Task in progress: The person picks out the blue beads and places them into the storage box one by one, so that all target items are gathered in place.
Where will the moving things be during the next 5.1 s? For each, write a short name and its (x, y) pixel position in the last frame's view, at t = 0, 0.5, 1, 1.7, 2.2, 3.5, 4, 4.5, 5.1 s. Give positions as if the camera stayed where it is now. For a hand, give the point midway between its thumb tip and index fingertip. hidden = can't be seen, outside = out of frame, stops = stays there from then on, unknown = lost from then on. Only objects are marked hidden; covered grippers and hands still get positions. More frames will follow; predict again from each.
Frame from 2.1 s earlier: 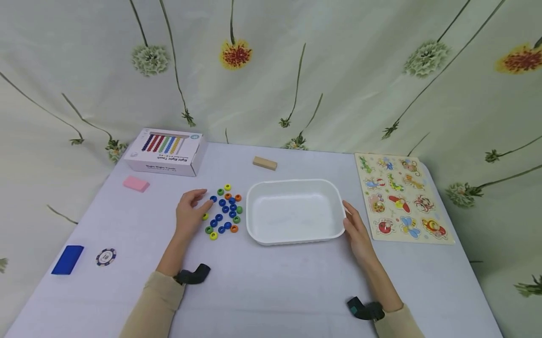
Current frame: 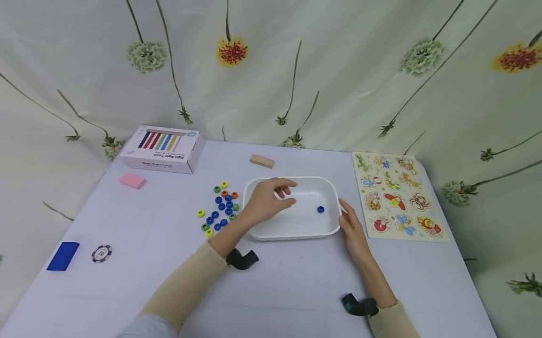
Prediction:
blue bead: (219, 200) (219, 200) (219, 200) (267, 186) (315, 205) stops
blue bead: (215, 214) (215, 214) (215, 214) (215, 214) (215, 214) (215, 214) (215, 214) (216, 208) (309, 198)
left hand: (284, 192) (207, 190) (208, 197) (258, 187) (305, 206) (200, 202) (207, 211) (209, 207) (297, 199)

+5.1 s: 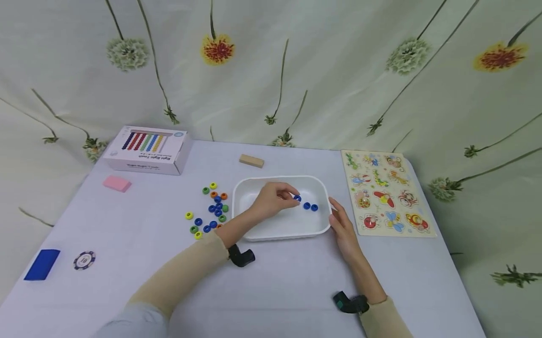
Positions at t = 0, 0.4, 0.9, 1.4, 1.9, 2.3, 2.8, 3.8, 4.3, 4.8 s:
blue bead: (297, 198) (304, 205) (308, 229) stops
blue bead: (198, 222) (198, 222) (198, 222) (198, 222) (198, 222) (198, 222) (199, 221) (307, 204) (307, 210) (307, 210)
left hand: (287, 199) (294, 207) (297, 210) (283, 203) (187, 207) (187, 217) (190, 219) (297, 204) (296, 209) (259, 203)

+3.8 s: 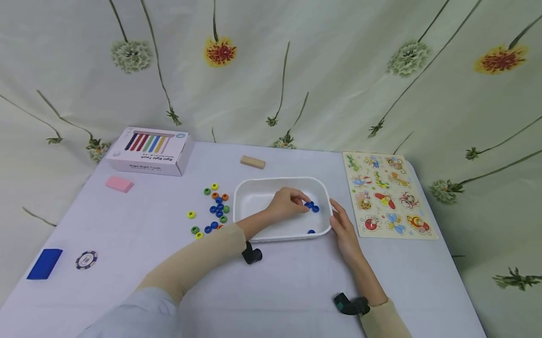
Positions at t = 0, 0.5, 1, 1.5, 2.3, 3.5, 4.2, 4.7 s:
blue bead: (207, 229) (207, 229) (207, 229) (207, 229) (207, 229) (304, 202) stops
left hand: (298, 205) (297, 210) (259, 203) (194, 215) (200, 228) (295, 204) (289, 199) (200, 214)

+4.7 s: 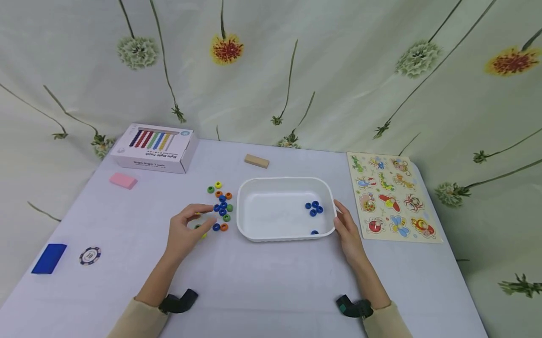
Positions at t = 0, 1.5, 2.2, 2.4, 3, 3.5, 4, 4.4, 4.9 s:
blue bead: (216, 226) (274, 190) (307, 208) stops
blue bead: (217, 207) (217, 207) (217, 207) (217, 207) (217, 207) (217, 207) (216, 206) (253, 184) (300, 197)
left hand: (205, 213) (265, 192) (297, 210) (296, 210) (210, 190) (206, 203) (207, 204) (243, 185) (291, 198)

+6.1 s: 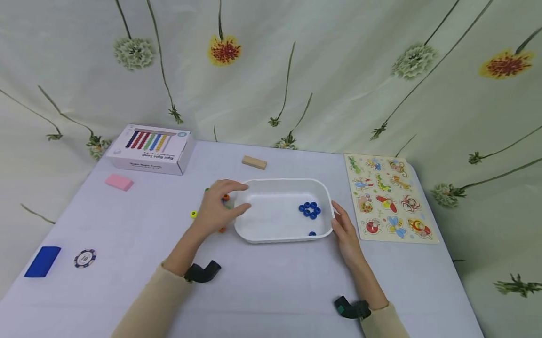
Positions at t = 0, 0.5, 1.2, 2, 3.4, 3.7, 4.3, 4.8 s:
blue bead: (220, 214) (220, 214) (220, 214) (232, 193) (303, 213) stops
left hand: (240, 197) (203, 206) (210, 212) (224, 193) (291, 212) (288, 214) (193, 193) (209, 202)

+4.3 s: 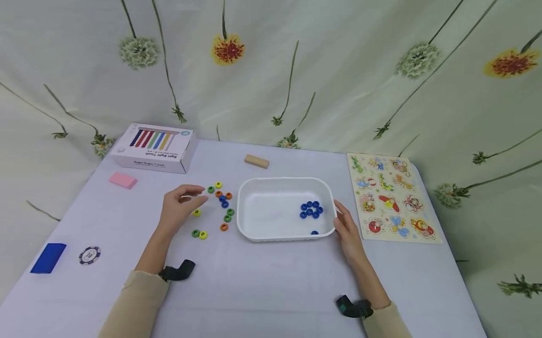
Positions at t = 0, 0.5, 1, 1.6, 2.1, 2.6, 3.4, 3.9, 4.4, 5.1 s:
blue bead: (224, 204) (224, 204) (225, 204) (252, 179) (297, 199) (299, 209) stops
blue bead: (222, 198) (222, 198) (222, 198) (222, 198) (222, 198) (222, 198) (222, 198) (222, 198) (221, 199) (260, 179)
left hand: (196, 191) (212, 201) (215, 203) (243, 180) (286, 201) (288, 209) (210, 188) (213, 196) (212, 198) (250, 180)

